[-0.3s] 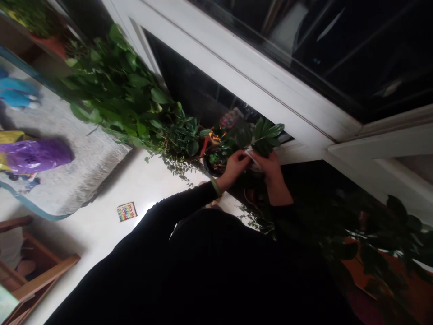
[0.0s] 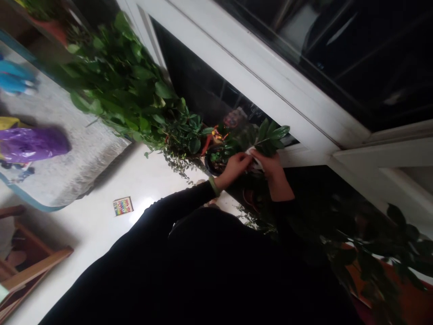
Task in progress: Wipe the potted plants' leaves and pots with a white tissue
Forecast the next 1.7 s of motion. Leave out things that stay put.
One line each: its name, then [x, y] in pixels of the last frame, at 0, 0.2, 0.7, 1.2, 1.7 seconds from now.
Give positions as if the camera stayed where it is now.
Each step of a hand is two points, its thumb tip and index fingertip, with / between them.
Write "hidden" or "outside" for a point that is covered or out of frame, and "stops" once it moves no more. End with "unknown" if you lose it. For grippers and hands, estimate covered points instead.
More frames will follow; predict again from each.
white tissue: [254, 158] [256, 160] [260, 168] [267, 173] [277, 174]
left hand: [251, 156]/[251, 162] [250, 154]/[248, 156] [250, 159]/[251, 157] [248, 156]/[245, 155] [260, 163]/[255, 153]
right hand: [247, 149]/[254, 148] [249, 152]/[256, 151] [255, 162]/[261, 157] [261, 162]/[267, 159] [286, 168]/[282, 169]

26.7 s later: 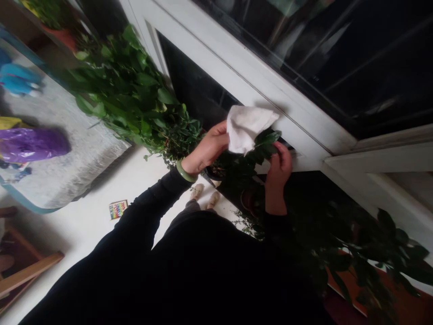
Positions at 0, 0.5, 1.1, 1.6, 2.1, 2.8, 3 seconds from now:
white tissue: [248, 126] [297, 164] [279, 150] [271, 146] [256, 149] [282, 138] [281, 144]
left hand: [247, 131]/[246, 132] [258, 156]/[268, 153] [248, 148]/[250, 142] [250, 149]/[240, 148] [250, 153]/[243, 154] [249, 149]/[248, 152] [249, 149]/[249, 151]
right hand: [274, 152]/[275, 144] [300, 161]/[302, 158] [281, 151]/[278, 152] [270, 147]/[269, 143] [251, 152]/[258, 145] [284, 139]/[287, 131] [284, 146]/[285, 137]

